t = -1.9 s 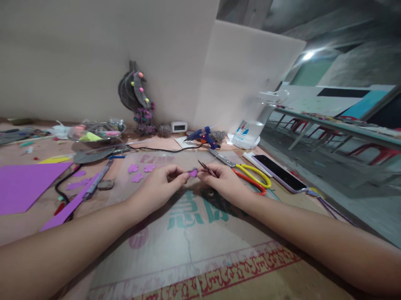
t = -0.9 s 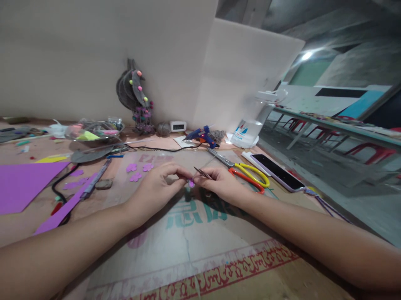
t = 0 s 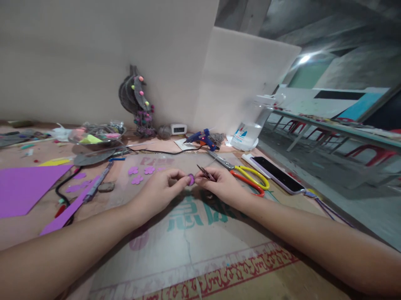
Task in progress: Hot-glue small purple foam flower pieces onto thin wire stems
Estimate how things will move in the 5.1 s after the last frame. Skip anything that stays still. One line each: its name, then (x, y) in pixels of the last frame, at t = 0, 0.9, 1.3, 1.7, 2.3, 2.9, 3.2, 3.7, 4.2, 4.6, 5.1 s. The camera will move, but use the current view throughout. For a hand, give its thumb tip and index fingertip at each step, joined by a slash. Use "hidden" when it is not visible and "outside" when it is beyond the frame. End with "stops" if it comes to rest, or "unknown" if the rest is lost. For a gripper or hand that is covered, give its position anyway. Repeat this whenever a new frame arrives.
small thread snips: (206, 172) (202, 165) (206, 173) (206, 174) (203, 164) (199, 172) stops
left hand: (192, 178)/(191, 187) (189, 174)/(189, 182) (191, 176)/(190, 186) (193, 178)/(190, 188) (189, 176)/(188, 183) (187, 172)/(184, 181) (187, 173)/(184, 182) (188, 175)/(185, 183) (189, 176)/(185, 183) (187, 174)/(185, 182) (185, 174)/(187, 179)
right hand: (193, 180)/(195, 184) (199, 170)/(195, 172) (194, 179)/(195, 182) (194, 179)/(196, 183) (202, 168)/(194, 168) (203, 176)/(199, 169) stops

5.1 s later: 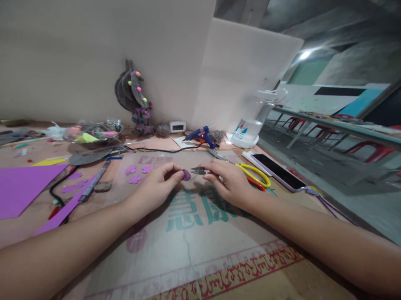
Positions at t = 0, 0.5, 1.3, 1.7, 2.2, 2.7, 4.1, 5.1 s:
small purple foam flower piece: (187, 175) (189, 179) (190, 180) (189, 176) (192, 179) (188, 175) (187, 175) (192, 182)
left hand: (184, 172)/(186, 177) (186, 175)/(189, 180) (187, 177)/(190, 182) (185, 173)/(188, 177) (190, 177)/(192, 183) (190, 174)/(189, 180) (189, 174)/(187, 180) (183, 184)/(189, 182)
right hand: (205, 175)/(199, 167) (203, 178)/(197, 171) (204, 177)/(197, 170) (203, 176)/(203, 172) (197, 178)/(196, 183) (203, 172)/(198, 169) (202, 173)/(197, 172) (194, 179)/(196, 185)

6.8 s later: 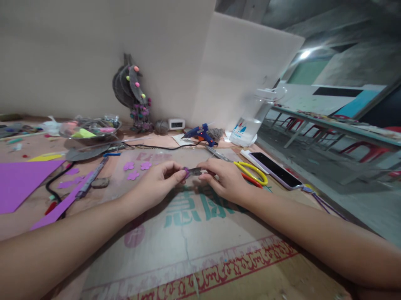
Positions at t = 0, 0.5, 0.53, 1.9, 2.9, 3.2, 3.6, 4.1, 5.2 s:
small thread snips: (198, 171) (198, 171) (198, 171) (199, 167) (197, 170) (197, 171) (197, 171) (198, 172) (206, 169)

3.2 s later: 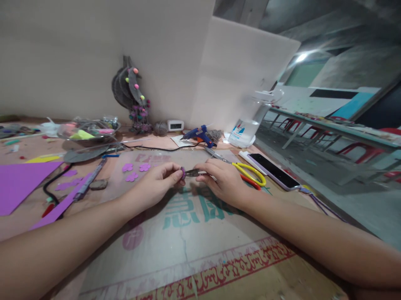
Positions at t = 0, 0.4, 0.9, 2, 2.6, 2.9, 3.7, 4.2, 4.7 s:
small purple foam flower piece: (183, 173) (183, 173) (184, 173) (190, 176) (193, 175) (194, 176) (191, 177) (187, 173) (185, 173)
small thread snips: (195, 172) (196, 172) (196, 173) (205, 170) (205, 167) (204, 167) (207, 172) (200, 169) (197, 171)
left hand: (186, 171)/(184, 180) (187, 171)/(184, 180) (188, 171)/(184, 181) (190, 177)/(190, 181) (190, 183)/(193, 184) (188, 180)/(190, 170) (189, 177)/(187, 179) (187, 175)/(186, 177) (185, 175)/(185, 177)

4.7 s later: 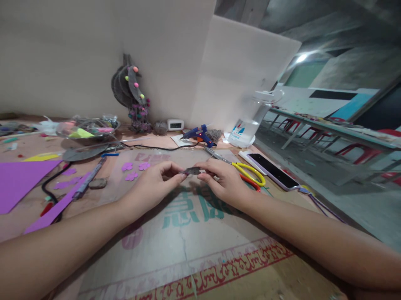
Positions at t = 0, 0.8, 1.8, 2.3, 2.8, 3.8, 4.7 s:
small thread snips: (197, 171) (196, 171) (199, 167) (196, 169) (196, 171) (205, 155) (201, 160)
left hand: (185, 174)/(185, 176) (186, 174)/(185, 177) (186, 170)/(184, 175) (189, 175)/(188, 181) (188, 177)/(187, 184) (187, 175)/(186, 183) (132, 157)/(126, 162)
right hand: (199, 174)/(194, 168) (198, 175)/(193, 169) (200, 170)/(195, 165) (197, 174)/(191, 167) (198, 175)/(191, 169) (205, 160)/(199, 157) (200, 163)/(195, 160)

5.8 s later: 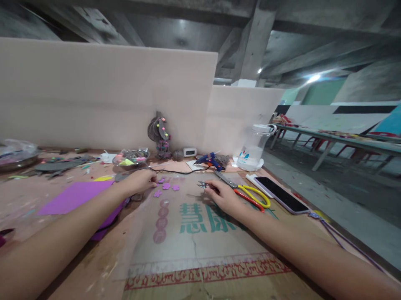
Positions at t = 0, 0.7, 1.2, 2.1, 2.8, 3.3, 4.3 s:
small purple foam flower piece: hidden hidden hidden (195, 205) (181, 184) (187, 191) (185, 187)
small thread snips: (205, 185) (204, 186) (203, 187) (204, 179) (176, 176) stops
left hand: (157, 184)/(156, 185) (154, 181)/(154, 175) (157, 178)/(159, 179) (192, 198)/(194, 206) (178, 180)/(181, 185) (185, 186)/(186, 192) (185, 184)/(184, 188)
right hand: (206, 188)/(203, 186) (205, 189)/(201, 185) (204, 191)/(201, 187) (206, 180)/(199, 175) (198, 186)/(199, 189) (208, 176)/(203, 175) (195, 173)/(193, 176)

